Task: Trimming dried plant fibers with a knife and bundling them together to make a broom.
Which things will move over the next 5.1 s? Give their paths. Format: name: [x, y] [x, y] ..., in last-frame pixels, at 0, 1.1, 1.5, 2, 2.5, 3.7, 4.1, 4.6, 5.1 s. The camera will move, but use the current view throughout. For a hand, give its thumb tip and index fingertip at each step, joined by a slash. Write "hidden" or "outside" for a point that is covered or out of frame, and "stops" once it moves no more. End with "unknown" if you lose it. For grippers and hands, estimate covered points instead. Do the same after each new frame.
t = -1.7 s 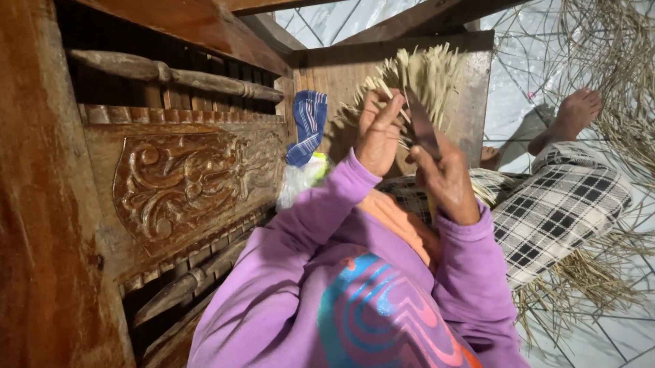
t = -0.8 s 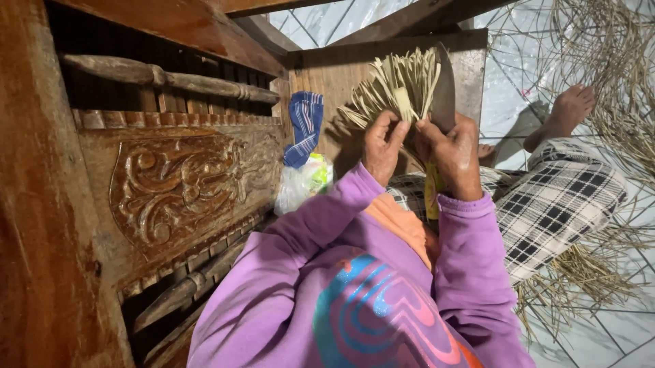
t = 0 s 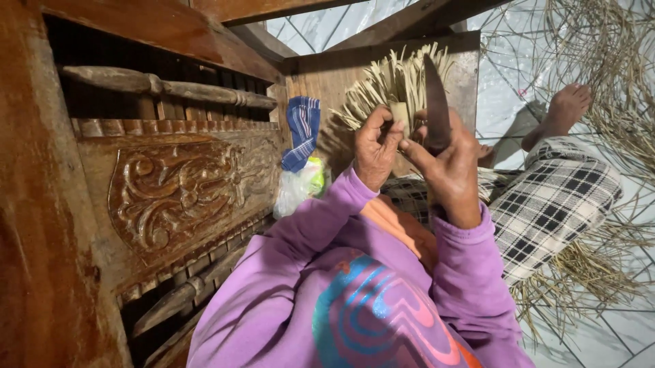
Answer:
knife with yellow-green handle: [438, 133] [435, 144] [429, 121] [421, 125] [428, 120] [458, 126] [462, 125] [465, 124] [471, 123]
tied bundle of dried plant fibers: [405, 107] [405, 116] [398, 108] [397, 109] [400, 108] [410, 123] stops
left hand: [407, 122]/[402, 123] [371, 99]/[370, 97] [391, 118]/[387, 118] [386, 113]/[390, 112] [396, 121]/[392, 120] [387, 105]/[384, 94] [391, 97]/[381, 101] [391, 103]/[386, 103] [401, 105]/[395, 100]
right hand: [400, 144]/[414, 120] [409, 157]/[412, 166] [399, 131]/[402, 117] [395, 141]/[399, 138] [396, 131]/[400, 122] [436, 133]/[439, 130] [438, 134]/[441, 131] [442, 132]/[444, 131] [447, 129]/[450, 130]

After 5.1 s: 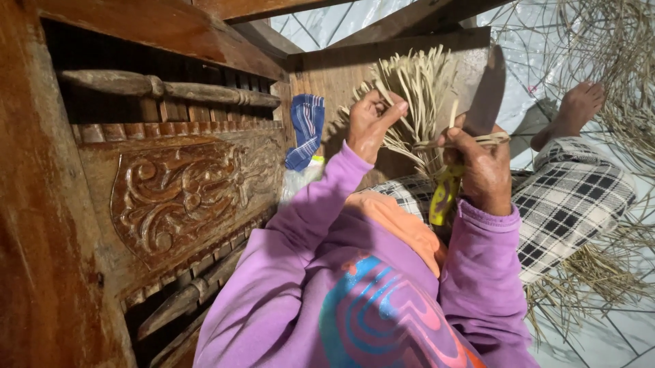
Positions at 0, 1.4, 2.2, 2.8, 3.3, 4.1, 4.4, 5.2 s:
knife with yellow-green handle: [477, 125] [406, 152] [440, 131] [444, 127] [449, 127] [437, 126] [436, 123] [429, 110]
tied bundle of dried plant fibers: [420, 123] [423, 119] [408, 116] [409, 114] [412, 117] [406, 115] [406, 113] [398, 112]
left hand: [406, 105]/[399, 100] [388, 115]/[378, 108] [389, 124]/[394, 106] [412, 128]/[398, 104] [400, 108]/[395, 121] [401, 109]/[395, 124] [401, 117]/[400, 122] [403, 148]/[403, 154]
right hand: [452, 130]/[455, 132] [389, 156]/[382, 169] [402, 133]/[408, 125] [410, 126]/[413, 134] [413, 130]/[413, 126] [407, 127]/[409, 131] [409, 128]/[411, 129] [415, 105]/[415, 106]

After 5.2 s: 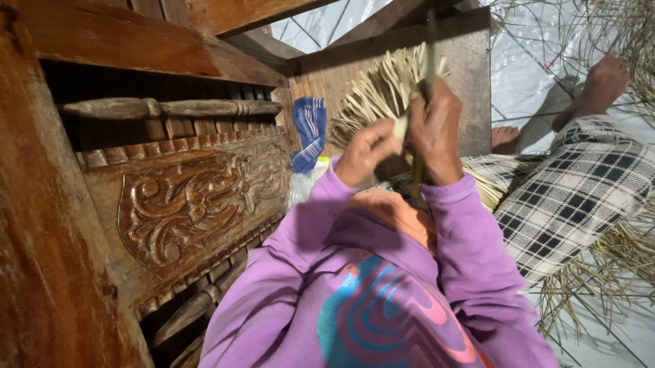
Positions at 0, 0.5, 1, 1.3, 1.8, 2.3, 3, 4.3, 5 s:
knife with yellow-green handle: [427, 97] [426, 122] [426, 118] [426, 114] [420, 111] [443, 104] [427, 113] [451, 130] [456, 131]
tied bundle of dried plant fibers: [394, 102] [401, 100] [402, 97] [400, 97] [401, 99] [408, 104] [405, 103] [422, 121] [426, 125]
left hand: [402, 139]/[403, 144] [388, 106]/[384, 112] [392, 113]/[389, 116] [388, 112]/[388, 116] [390, 111]/[392, 115] [385, 115]/[385, 119] [393, 118]/[398, 122] [387, 105]/[381, 77] [386, 101]/[378, 82]
right hand: [412, 93]/[413, 94] [390, 129]/[400, 114] [399, 120]/[405, 126] [404, 110]/[413, 122] [397, 115]/[411, 122] [418, 102]/[424, 108] [401, 115]/[415, 118] [431, 122]/[442, 101] [432, 123]/[444, 102]

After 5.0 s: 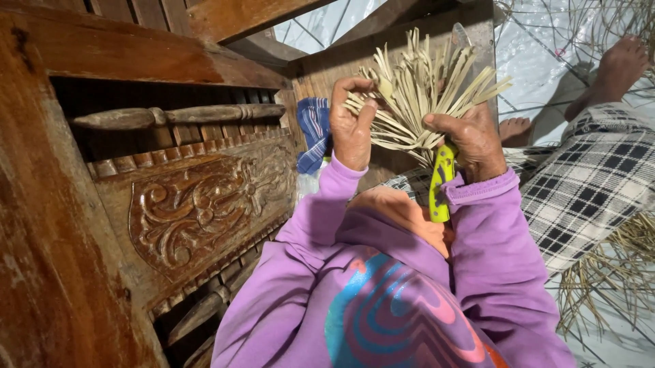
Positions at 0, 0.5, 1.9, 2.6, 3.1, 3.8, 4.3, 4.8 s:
knife with yellow-green handle: [448, 123] [449, 119] [448, 114] [424, 107] [429, 103] stops
tied bundle of dried plant fibers: [418, 119] [416, 117] [413, 112] [397, 92] [401, 96] stops
left hand: [376, 97]/[365, 78] [395, 91]/[379, 83] [388, 96]/[379, 84] [392, 103]/[390, 99] [385, 96]/[385, 96] [389, 98]/[385, 99] [395, 105]/[392, 104] [396, 106]/[394, 100]
right hand: [424, 117]/[435, 95] [424, 123]/[434, 104] [422, 104]/[433, 123] [404, 107]/[392, 104] [398, 108]/[406, 100] [388, 111]/[404, 113] [401, 107]/[410, 115] [403, 107]/[413, 126]

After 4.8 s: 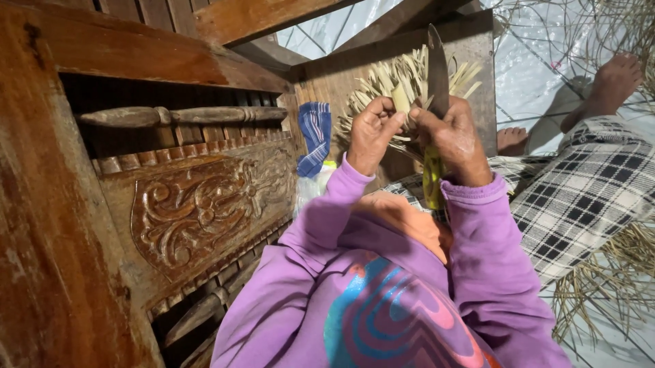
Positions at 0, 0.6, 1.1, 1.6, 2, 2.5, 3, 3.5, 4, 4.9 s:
knife with yellow-green handle: [437, 110] [430, 120] [437, 114] [428, 121] [437, 115] [433, 115] [458, 115] [517, 118] [488, 123] [485, 112]
tied bundle of dried plant fibers: [407, 106] [407, 108] [410, 107] [406, 109] [408, 105] [408, 107] [416, 116] [422, 131] [428, 137] [431, 138]
left hand: [403, 113]/[401, 107] [384, 96]/[386, 96] [392, 114]/[387, 109] [381, 106]/[386, 99] [392, 109]/[384, 107] [402, 116]/[399, 111] [378, 96]/[374, 97] [407, 110]/[373, 77] [412, 109]/[404, 88] [406, 108]/[404, 67]
right hand: [410, 115]/[419, 134] [406, 126]/[410, 134] [393, 119]/[407, 119] [400, 133]/[409, 138] [388, 121]/[410, 130] [405, 122]/[409, 121] [425, 123]/[425, 123] [489, 115]/[485, 95] [461, 125]/[461, 106] [452, 115]/[458, 124]

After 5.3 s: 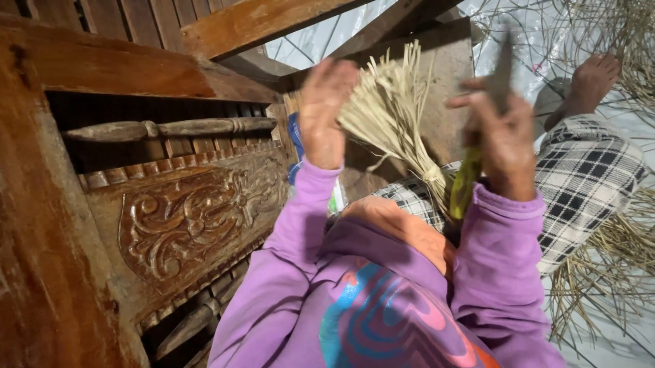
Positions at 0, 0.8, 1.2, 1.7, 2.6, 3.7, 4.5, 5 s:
knife with yellow-green handle: [489, 114] [517, 112] [475, 121] [460, 113] [447, 105] [432, 115] stops
tied bundle of dried plant fibers: [407, 141] [419, 141] [422, 148] [412, 143] [396, 155] [405, 157] [402, 149] [386, 144]
left hand: [343, 101]/[327, 60] [397, 128]/[399, 123] [401, 145]/[402, 147] [416, 174]/[427, 169] [395, 141]/[402, 124] [270, 65]/[328, 10] [310, 80]/[343, 28] [393, 173]/[400, 161]
right hand: [472, 98]/[467, 83] [502, 87]/[493, 100] [424, 171]/[445, 132] [394, 138]/[416, 119] [458, 85]/[443, 88] [405, 186]/[407, 162] [389, 178]/[394, 158] [397, 157]/[401, 124]

